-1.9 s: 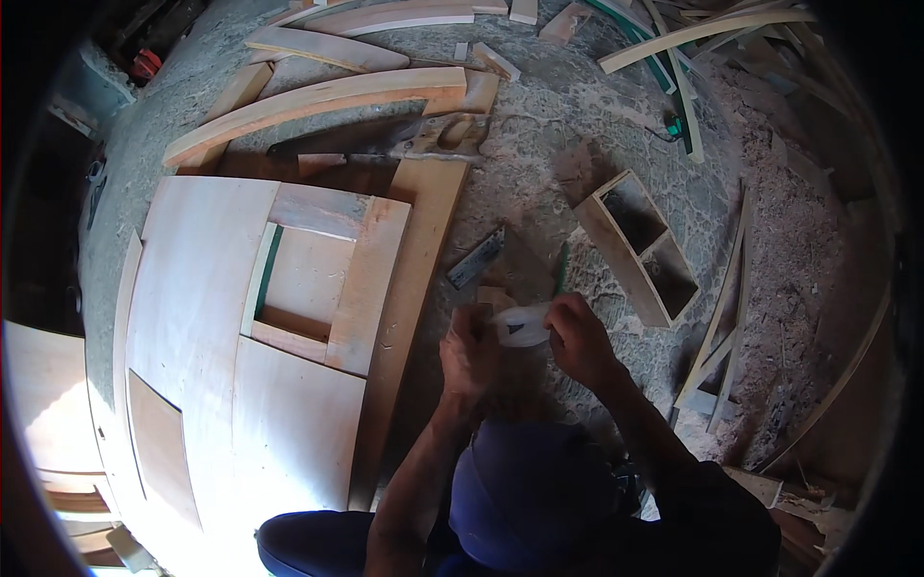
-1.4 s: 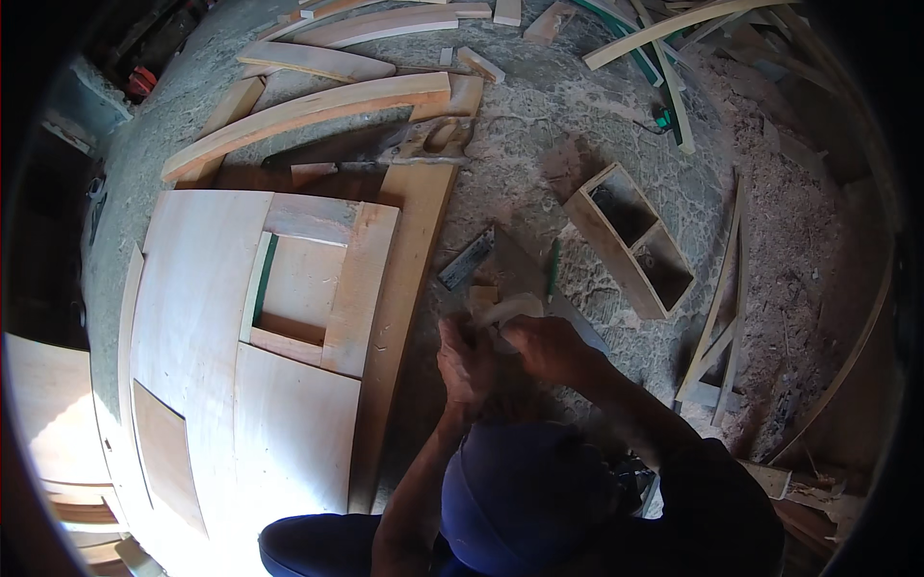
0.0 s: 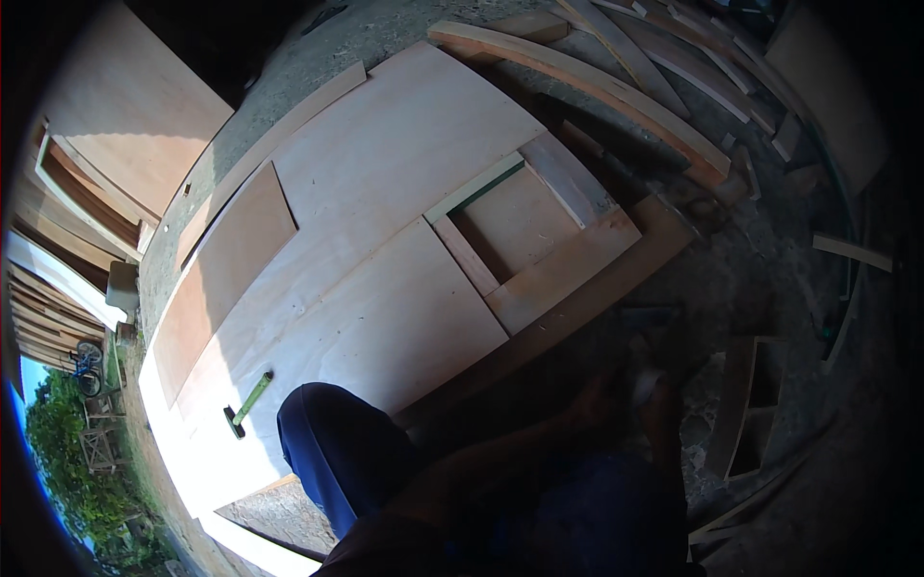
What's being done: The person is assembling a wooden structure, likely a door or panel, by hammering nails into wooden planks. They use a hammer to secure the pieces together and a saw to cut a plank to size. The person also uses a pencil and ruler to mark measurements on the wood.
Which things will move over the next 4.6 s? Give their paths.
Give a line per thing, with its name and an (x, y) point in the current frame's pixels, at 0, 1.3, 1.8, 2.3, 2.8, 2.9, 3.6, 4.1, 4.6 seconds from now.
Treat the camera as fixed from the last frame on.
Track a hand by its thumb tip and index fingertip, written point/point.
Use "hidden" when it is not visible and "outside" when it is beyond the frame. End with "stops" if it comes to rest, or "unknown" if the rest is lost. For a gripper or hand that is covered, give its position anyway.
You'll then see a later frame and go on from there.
hammer with green handle: (248, 402) (248, 402) (248, 402) (248, 402) (248, 402) (248, 402) (248, 402) (248, 441) (238, 489)
bunch of small nails: hidden (371, 352) (349, 357) stops
left hand: (622, 382)/(627, 354) (563, 421)/(569, 409) (376, 461)/(377, 458) (337, 319)/(336, 318) (330, 309)/(335, 307) (315, 299)/(318, 294) (279, 486)/(270, 483) (268, 493)/(261, 498) (268, 490)/(264, 496)
right hand: (643, 395)/(647, 379) (378, 343)/(378, 347) (369, 385)/(373, 377) (455, 327)/(455, 321) (773, 361)/(783, 349) (735, 336)/(743, 317) (291, 381)/(279, 373) (283, 432)/(282, 420) (272, 479)/(255, 468)

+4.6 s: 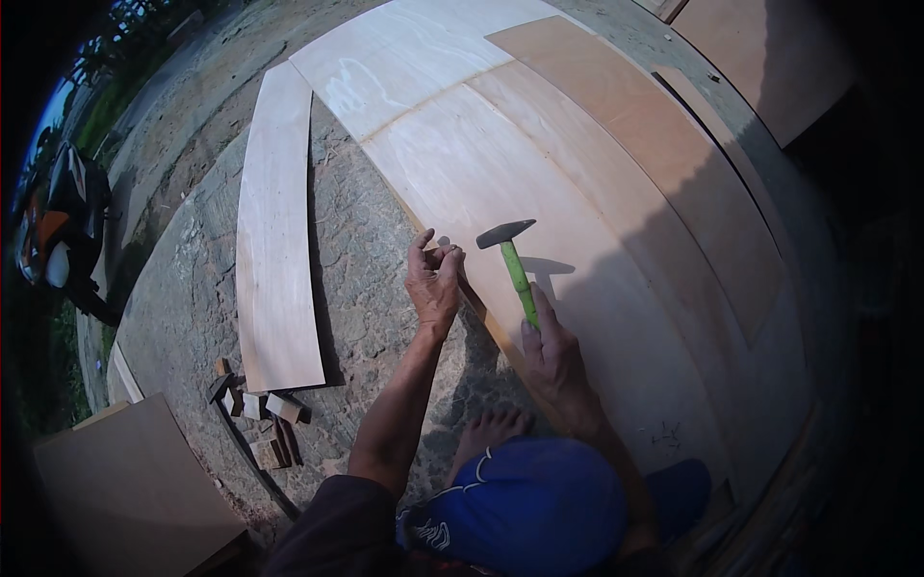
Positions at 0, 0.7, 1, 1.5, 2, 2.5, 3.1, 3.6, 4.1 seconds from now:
hammer with green handle: (518, 276) (461, 258) (459, 259) (453, 251) (650, 288) (781, 411) (689, 357) (560, 336) (531, 336)
left hand: (454, 251)/(431, 232) (458, 253)/(434, 233) (495, 294)/(441, 272) (491, 295)/(442, 274) (543, 321)/(545, 296) (653, 425)/(665, 418) (526, 322)/(532, 321) (502, 308)/(490, 292) (496, 310)/(485, 289)
right hand: (529, 325)/(536, 286) (509, 318)/(497, 268) (505, 316)/(498, 270) (508, 310)/(498, 262) (612, 346)/(626, 298) (744, 423)/(767, 408) (650, 395)/(672, 356) (553, 385)/(569, 338) (542, 397)/(545, 346)

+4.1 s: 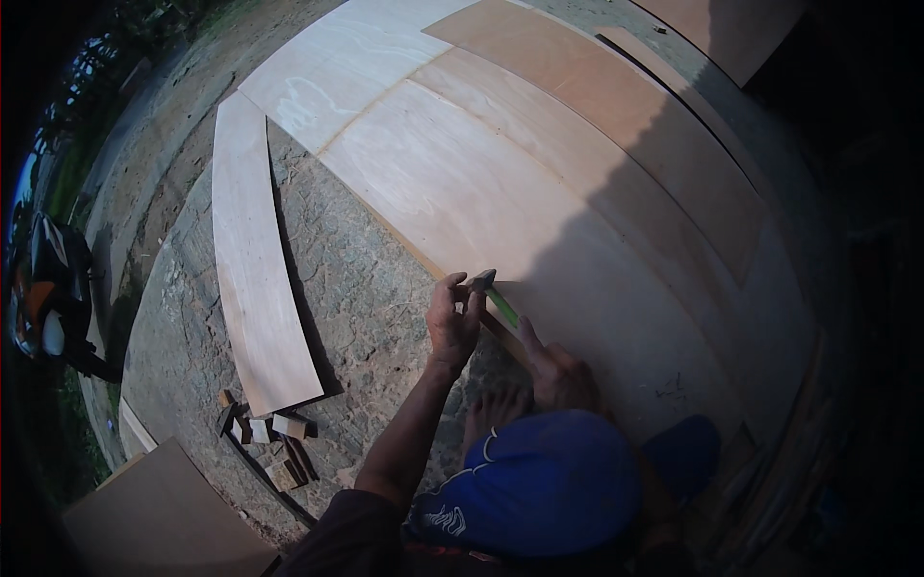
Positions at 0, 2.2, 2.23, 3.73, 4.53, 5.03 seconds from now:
hammer with green handle: (504, 307) (734, 374) (735, 376) (574, 357) (562, 360) (568, 362)
left hand: (477, 292)/(462, 274) (657, 380)/(666, 377) (655, 379)/(664, 377) (530, 336)/(523, 330) (508, 325)/(498, 309) (514, 322)/(510, 306)
right hand: (537, 370)/(529, 319) (718, 414)/(739, 382) (718, 416)/(739, 385) (596, 413)/(598, 373) (585, 410)/(588, 375) (587, 415)/(587, 375)

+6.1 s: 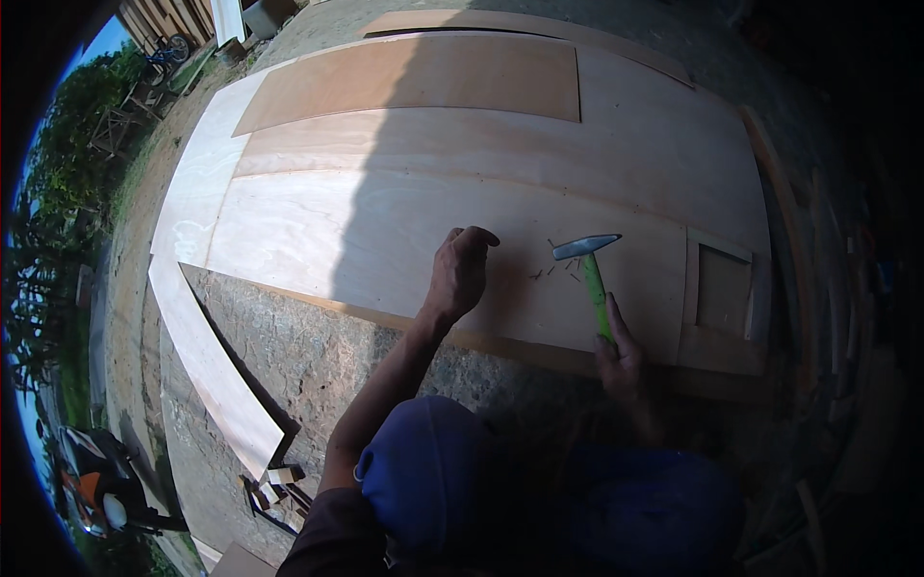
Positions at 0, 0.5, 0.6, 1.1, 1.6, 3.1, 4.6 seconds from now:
hammer with green handle: (595, 286) (507, 323) (507, 322) (509, 322) (494, 325) (527, 288) (588, 336)
left hand: (487, 247)/(492, 241) (410, 302)/(411, 294) (421, 306)/(422, 295) (460, 313)/(455, 306) (464, 317)/(457, 306) (459, 302)/(457, 282) (532, 318)/(538, 315)
right hand: (599, 337)/(610, 294) (531, 367)/(526, 322) (530, 367)/(525, 322) (531, 368)/(527, 323) (539, 361)/(517, 329) (553, 342)/(547, 301) (592, 387)/(602, 347)

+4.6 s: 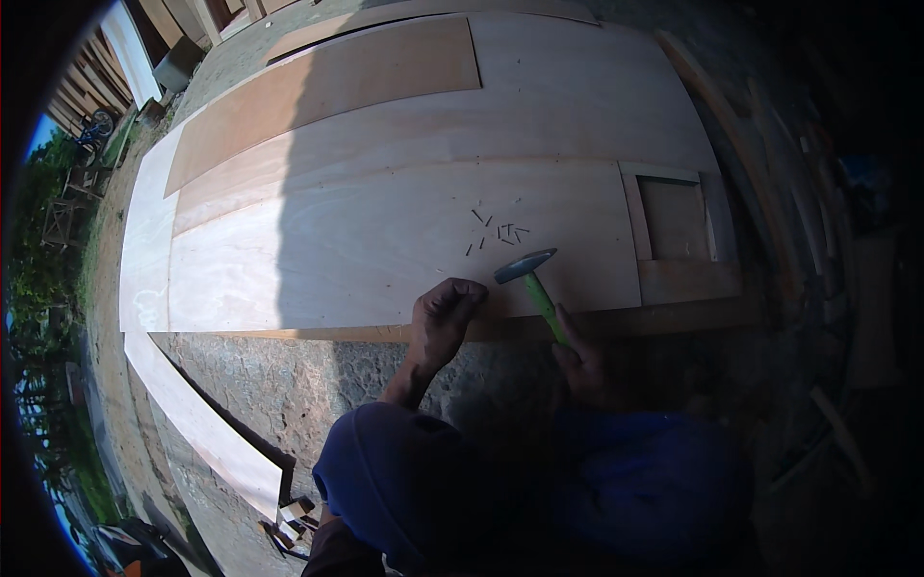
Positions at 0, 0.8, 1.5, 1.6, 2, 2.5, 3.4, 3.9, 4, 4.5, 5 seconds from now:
hammer with green handle: (541, 299) (535, 315) (551, 322) (526, 309) (523, 318) (528, 323) (610, 329) (609, 326) (604, 326) (610, 329) (586, 329)
left hand: (478, 295)/(483, 290) (489, 313)/(489, 295) (488, 307)/(483, 285) (483, 307)/(478, 283) (485, 309)/(473, 284) (457, 284)/(451, 263) (536, 291)/(547, 283) (563, 311)/(564, 297) (562, 310)/(564, 293) (563, 308)/(561, 281) (551, 303)/(552, 271)
right hand: (559, 349)/(560, 306) (566, 363)/(559, 323) (577, 354)/(562, 326) (577, 351)/(558, 323) (575, 347)/(550, 325) (567, 362)/(554, 329) (616, 379)/(622, 350) (613, 375)/(621, 345) stops

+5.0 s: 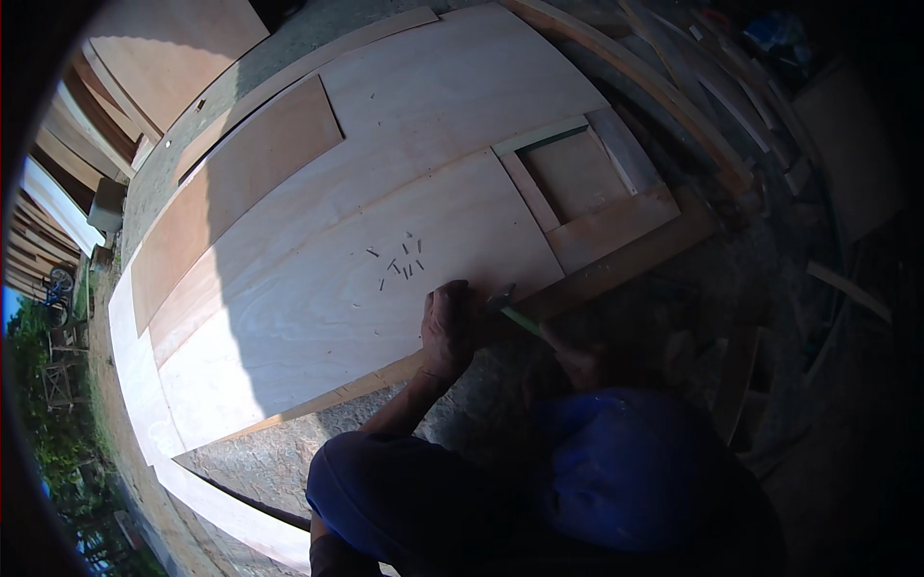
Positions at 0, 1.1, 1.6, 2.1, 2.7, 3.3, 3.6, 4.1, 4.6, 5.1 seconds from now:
hammer with green handle: (521, 320) (542, 291) (581, 281) (599, 282) (597, 286) (604, 294) (628, 313) (584, 295) (583, 271) (594, 271)
left hand: (480, 309)/(465, 280) (374, 268)/(370, 257) (374, 283)/(378, 273) (487, 247)/(494, 242) (558, 275)/(550, 259) (556, 275)/(542, 241) (538, 271)/(531, 239) (524, 258)/(518, 234) (372, 248)/(367, 239) (407, 243)/(404, 230)
right hand: (565, 357)/(557, 318) (571, 341)/(563, 305) (601, 334)/(600, 298) (608, 335)/(611, 297) (613, 340)/(615, 302) (613, 344)/(616, 306) (612, 347)/(616, 310) (607, 347)/(601, 305) (594, 321)/(596, 282) (598, 321)/(606, 281)

